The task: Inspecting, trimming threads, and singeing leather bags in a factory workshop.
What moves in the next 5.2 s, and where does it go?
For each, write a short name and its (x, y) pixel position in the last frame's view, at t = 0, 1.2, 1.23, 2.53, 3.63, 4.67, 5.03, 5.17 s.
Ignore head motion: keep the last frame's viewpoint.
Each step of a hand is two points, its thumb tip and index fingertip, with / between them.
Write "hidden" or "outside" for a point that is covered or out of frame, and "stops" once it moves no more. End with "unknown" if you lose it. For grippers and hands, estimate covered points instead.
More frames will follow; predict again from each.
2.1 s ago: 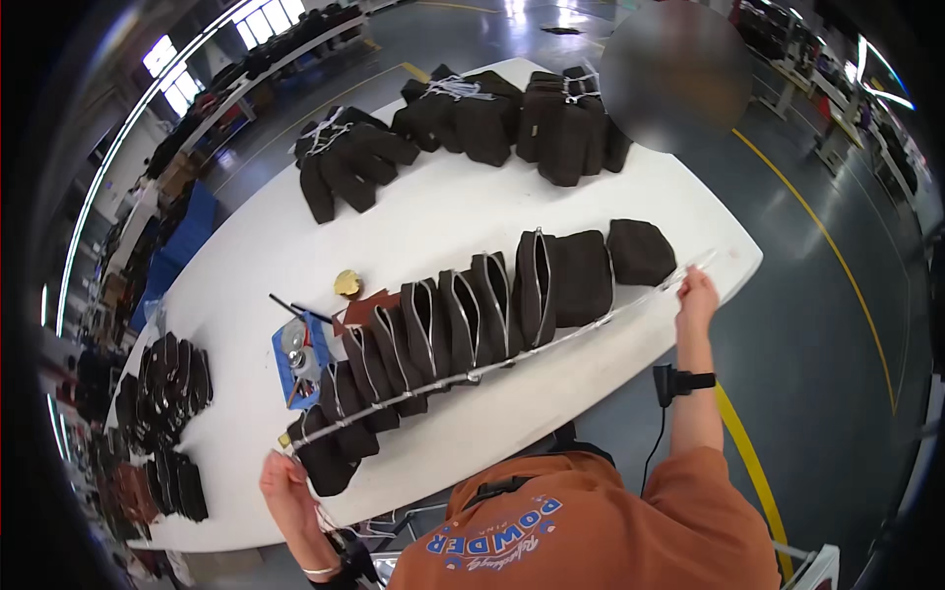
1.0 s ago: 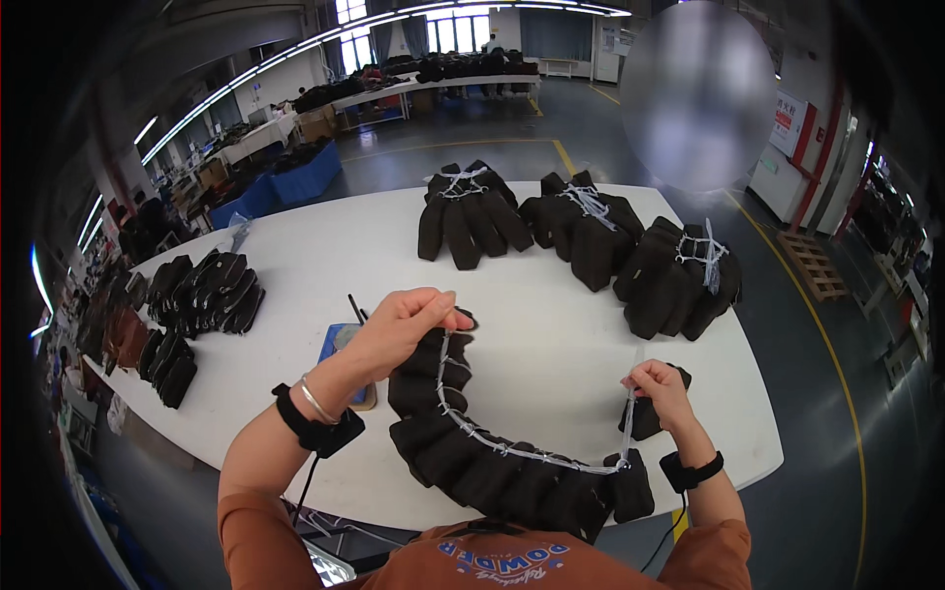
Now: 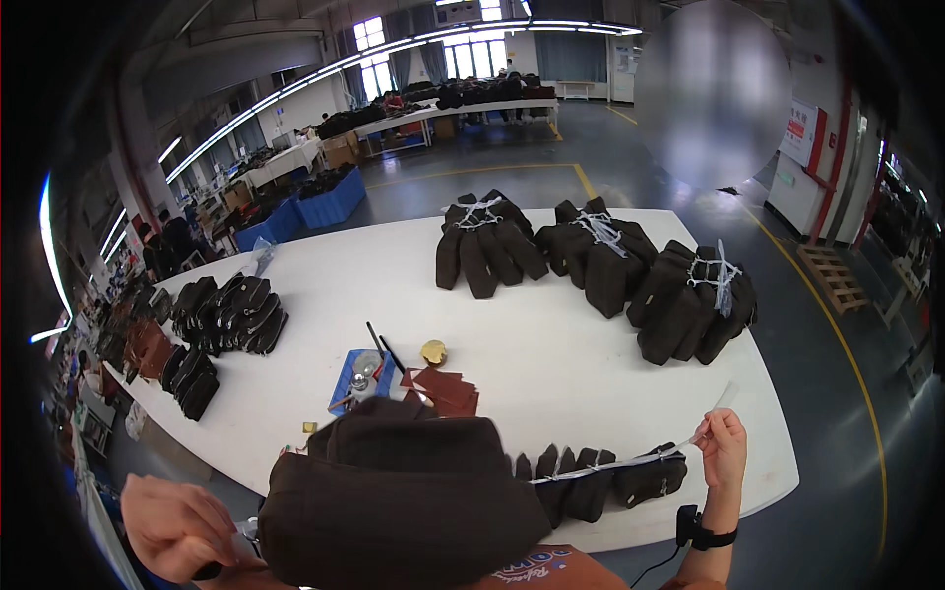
bundle of dark pouches on a plastic string: (443, 494) (489, 469) (489, 467) (509, 455) (509, 452) (510, 459) stops
left hand: (204, 539)/(218, 551) (499, 390)/(510, 383) (503, 382)/(515, 374) (543, 377)/(543, 396) (513, 386)/(508, 385) (521, 381)/(527, 381) (520, 397)/(521, 394) (520, 392)/(521, 386)
right hand: (720, 413)/(712, 418) (522, 377)/(522, 382) (523, 374)/(522, 378) (536, 372)/(539, 375) (538, 383)/(541, 382) (527, 390)/(538, 390) (533, 382)/(529, 379) (530, 391)/(518, 393)

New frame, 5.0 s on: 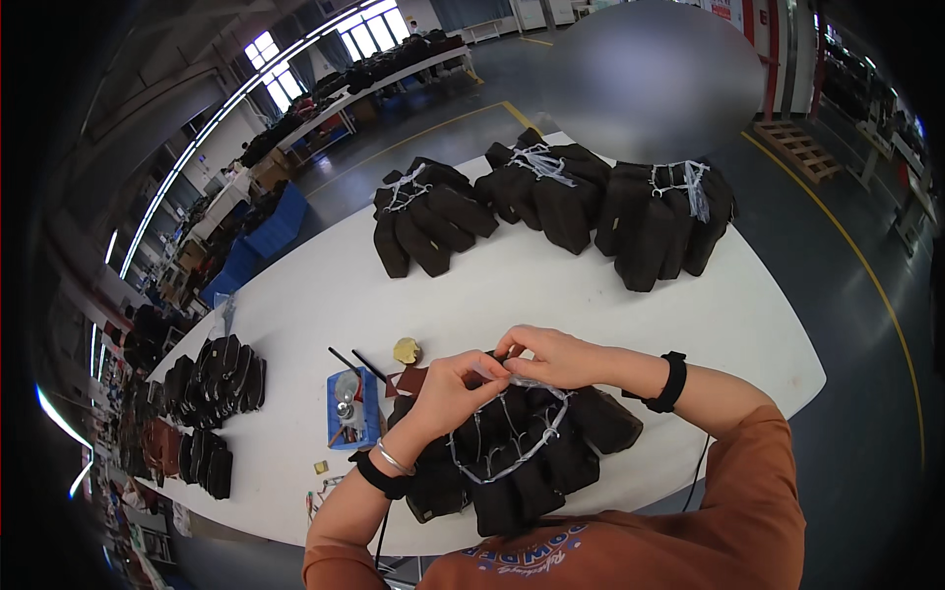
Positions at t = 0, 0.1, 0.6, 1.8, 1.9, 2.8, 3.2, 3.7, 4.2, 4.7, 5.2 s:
bundle of dark pouches on a plastic string: (514, 454) (513, 451) (511, 449) (510, 446) (510, 446) (509, 451) (495, 431) (489, 432) (552, 342) (588, 69) (596, 138)
left hand: (501, 382)/(502, 378) (499, 377)/(498, 371) (490, 364)/(488, 352) (517, 387)/(520, 389) (517, 387)/(520, 390) (492, 398)/(501, 386) (460, 477)/(467, 459) (467, 455)/(469, 445) (449, 442)/(447, 423) (539, 514)/(502, 475) (536, 537)/(498, 498)
right hand: (509, 364)/(505, 359) (510, 373)/(499, 377) (504, 355)/(501, 364) (529, 374)/(530, 366) (530, 375)/(531, 367) (537, 385)/(549, 393) (507, 465)/(486, 438) (483, 450)/(490, 446) (564, 195)/(575, 193) outside (608, 103)/(615, 106)

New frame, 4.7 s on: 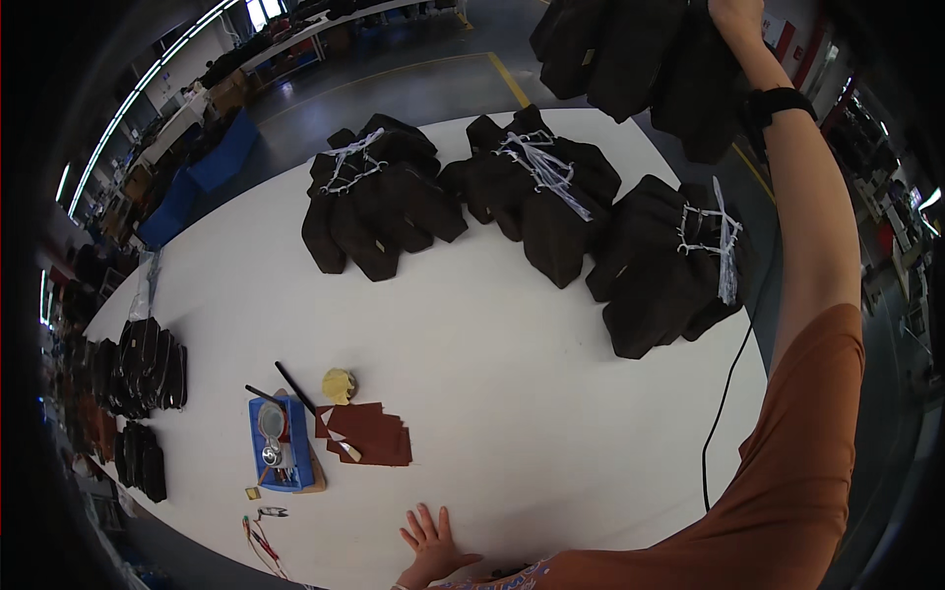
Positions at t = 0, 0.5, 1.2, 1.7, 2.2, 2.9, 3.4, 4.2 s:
bundle of dark pouches on a plastic string: (642, 59) (600, 129) (578, 127) (569, 160) (569, 160) (569, 160) hidden hidden
left hand: (480, 556)/(440, 511) (476, 575)/(436, 534) (495, 550)/(458, 494) outside/(446, 547) outside/(321, 583) (309, 573)/(306, 560) (272, 551)/(293, 564) (133, 464)/(138, 468)
right hand: outside (630, 95)/(635, 100) (573, 100)/(583, 94) outside unknown

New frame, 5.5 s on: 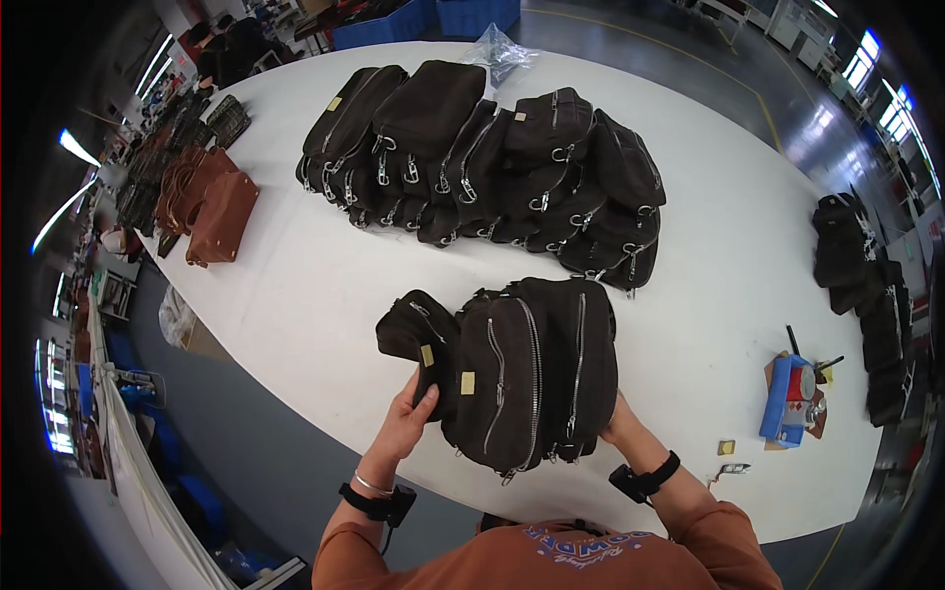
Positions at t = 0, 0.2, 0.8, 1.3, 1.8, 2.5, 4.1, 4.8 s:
small stack of dark zippered pouches: (509, 372) (540, 374) (602, 368) (541, 35) (504, 94) (521, 92) (558, 139) (523, 145)
large stack of dark zippered pouches: (480, 170) (480, 170) (480, 170) (480, 170) (480, 170) (480, 170) (532, 259) (506, 273)
left hand: (437, 388)/(436, 358) (465, 382)/(463, 355) (506, 385)/(502, 336) (420, 41)/(426, 18) (389, 115)/(381, 87) (392, 122)/(384, 63) unknown
right hand: (583, 382)/(576, 366) (609, 388)/(597, 372) (683, 375)/(664, 354) (669, 59)/(619, 56) (597, 136)/(603, 143) (623, 163)/(572, 101) (613, 163)/(593, 172) (570, 181)/(556, 189)

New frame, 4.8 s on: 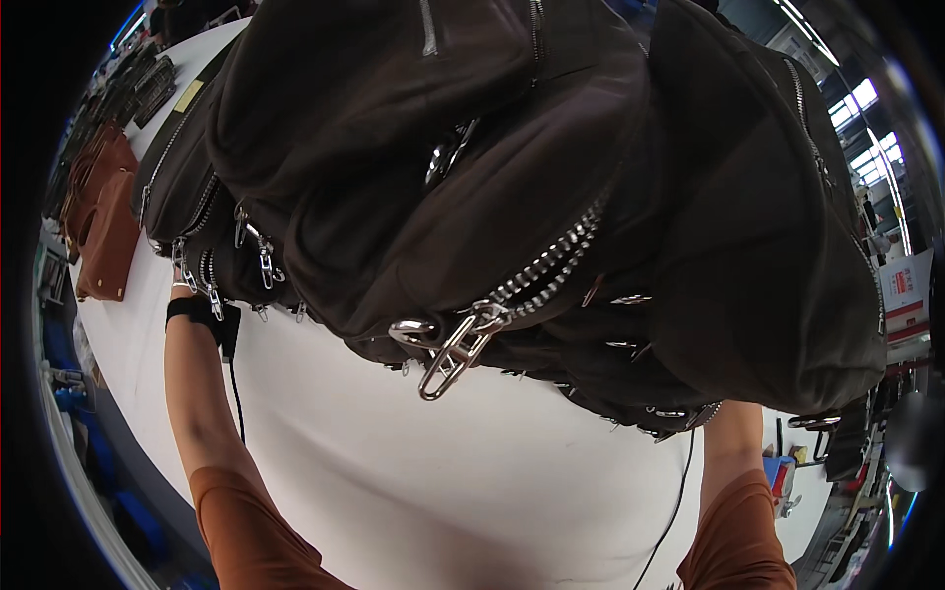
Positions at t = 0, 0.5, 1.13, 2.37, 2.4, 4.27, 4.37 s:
small stack of dark zippered pouches: (517, 177) (514, 233) (418, 276) (347, 335) (336, 341) (217, 387) (217, 387)
large stack of dark zippered pouches: (458, 347) (462, 364) (356, 337) (367, 398) (358, 403) (308, 392) (308, 392)
right hand: (571, 238)/(542, 242) (582, 261)/(556, 264) (519, 183)/(495, 186) (552, 316)/(540, 302) (560, 326)/(544, 310) (487, 489)/(505, 484) (466, 475)/(492, 466)

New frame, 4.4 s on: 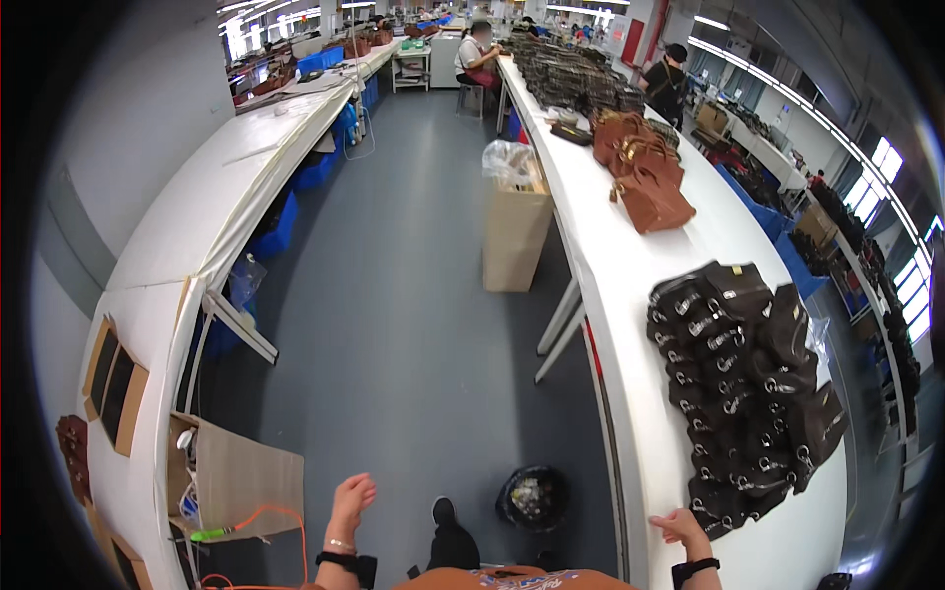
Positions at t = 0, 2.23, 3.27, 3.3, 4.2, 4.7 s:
single dark pouch with plaid lining: (571, 133) (578, 135) (627, 81) (640, 85) outside hidden
left hand: (367, 481)/(368, 477) (562, 154)/(565, 153) (611, 69)/(608, 71) (619, 73)/(618, 71) outside outside
right hand: (653, 518)/(664, 528) (527, 439)/(520, 459) (417, 459)/(409, 469) (415, 465)/(407, 475) outside outside

